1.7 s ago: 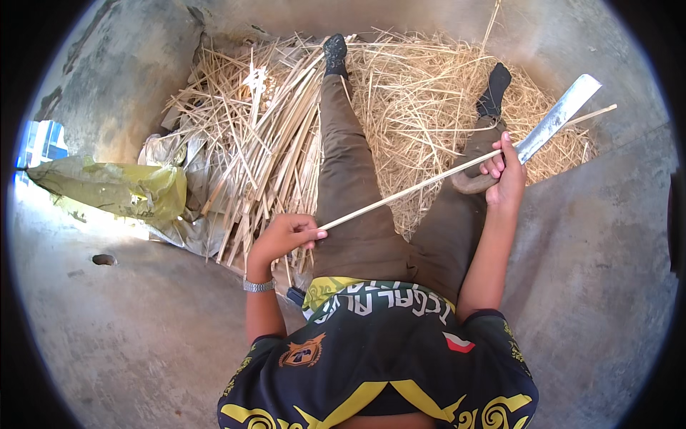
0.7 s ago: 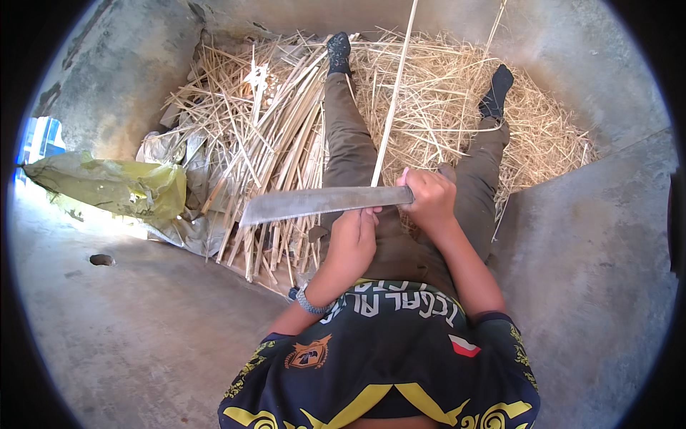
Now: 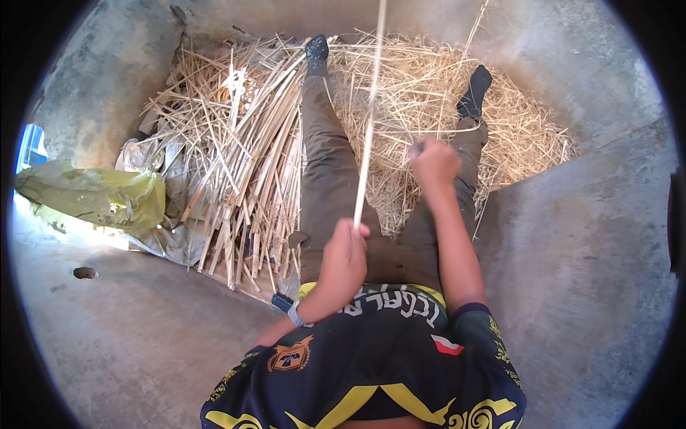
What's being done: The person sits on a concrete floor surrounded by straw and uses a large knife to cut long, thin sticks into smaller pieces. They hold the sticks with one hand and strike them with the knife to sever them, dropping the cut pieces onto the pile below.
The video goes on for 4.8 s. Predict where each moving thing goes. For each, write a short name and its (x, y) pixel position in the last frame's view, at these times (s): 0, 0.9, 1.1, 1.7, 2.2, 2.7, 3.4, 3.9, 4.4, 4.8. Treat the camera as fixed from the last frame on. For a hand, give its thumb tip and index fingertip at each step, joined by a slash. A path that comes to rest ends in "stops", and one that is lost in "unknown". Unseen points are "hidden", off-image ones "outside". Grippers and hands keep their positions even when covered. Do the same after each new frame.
large steel knife: (405, 129) (452, 114) (420, 146) (441, 138) (495, 86) (480, 91) (503, 96) (414, 132) (425, 131) (478, 71)
long thin bamboo stick: (371, 113) (460, 128) (452, 117) (453, 123) (468, 131) (465, 143) (484, 124) (451, 105) (450, 68) (457, 99)
left hand: (359, 231)/(365, 234) (379, 226)/(373, 233) (373, 220)/(366, 227) (365, 235)/(359, 244) (370, 244)/(363, 253) (320, 225)/(310, 235) (372, 207)/(366, 206) (371, 197)/(367, 199) (386, 185)/(381, 189) (392, 207)/(384, 211)
right hand: (422, 143)/(425, 144) (473, 158)/(477, 155) (465, 160)/(468, 158) (481, 149)/(485, 145) (505, 123)/(509, 128) (500, 133)/(503, 130) (471, 122)/(462, 126) (453, 162)/(463, 169) (477, 132)/(479, 147) (486, 114)/(489, 117)

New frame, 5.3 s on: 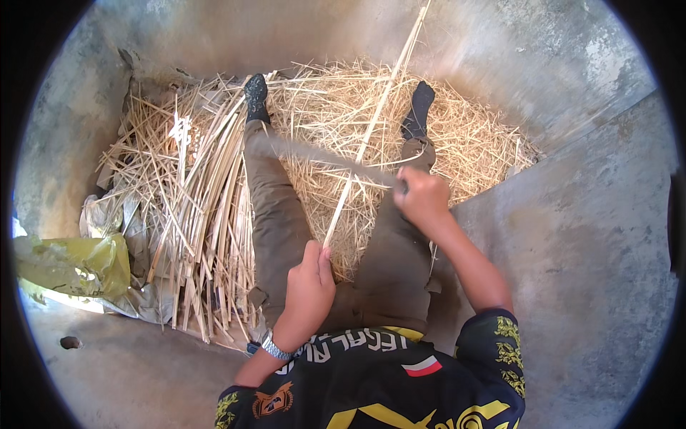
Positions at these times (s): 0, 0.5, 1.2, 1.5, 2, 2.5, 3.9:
large steel knife: (348, 164) (360, 157) (439, 99) (365, 151) (360, 96) (412, 113) (473, 87)
long thin bamboo stick: (374, 120) (375, 134) (363, 129) (371, 126) (340, 116) (373, 126) (355, 141)
left hand: (329, 250)/(325, 256) (311, 257)/(309, 264) (303, 268)/(301, 279) (312, 260)/(313, 279) (305, 246)/(309, 268) (327, 249)/(327, 271) (308, 278)/(320, 294)
right hand: (398, 182)/(402, 180) (419, 139)/(423, 142) (465, 126)/(469, 127) (422, 134)/(426, 140) (403, 112)/(408, 115) (417, 129)/(420, 130) (459, 128)/(461, 136)

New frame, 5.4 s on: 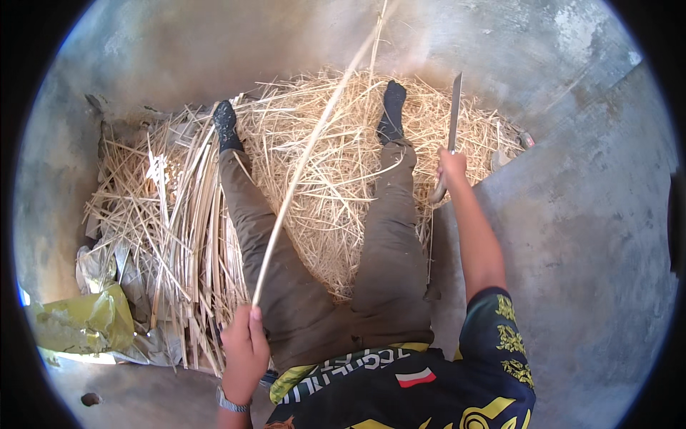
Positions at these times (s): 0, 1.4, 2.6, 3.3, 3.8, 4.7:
large steel knife: (452, 134) (312, 204) (312, 204) (312, 210) (312, 210) (329, 206)
long thin bamboo stick: (311, 145) (279, 236) (321, 228) (243, 187) (316, 152) (275, 178)
left hand: (255, 312)/(259, 318) (349, 213)/(352, 214) (344, 256)/(355, 226) (241, 280)/(254, 284) (288, 287)/(303, 290) (274, 273)/(280, 279)
right hand: (437, 150)/(439, 159) (372, 198)/(357, 196) (409, 179)/(395, 187) (308, 241)/(315, 244) (309, 253)/(316, 245) (317, 210)/(324, 218)

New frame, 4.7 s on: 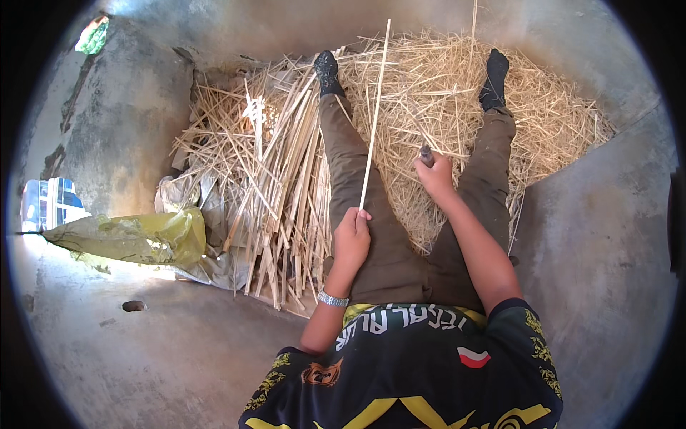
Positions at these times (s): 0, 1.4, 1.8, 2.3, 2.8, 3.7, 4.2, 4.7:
large steel knife: (426, 153) (449, 157) (447, 157) (452, 159) (453, 153) (468, 132) (456, 139) (446, 157)
long thin bamboo stick: (375, 120) (434, 141) (419, 199) (399, 193) (379, 189) (390, 201) (401, 198) (406, 191)
left hand: (361, 211)/(365, 218) (384, 222)/(376, 233) (376, 239)/(363, 248) (329, 242)/(314, 252) (405, 168)/(398, 178) (422, 173)/(411, 181) (422, 175)/(413, 183) (415, 183)/(406, 193)
right hand: (413, 158)/(419, 168) (485, 179)/(493, 181) (480, 183)/(488, 183) (481, 183)/(487, 184) (482, 184)/(489, 184) (484, 174)/(490, 178) (481, 181)/(487, 183) (481, 182)/(487, 184)

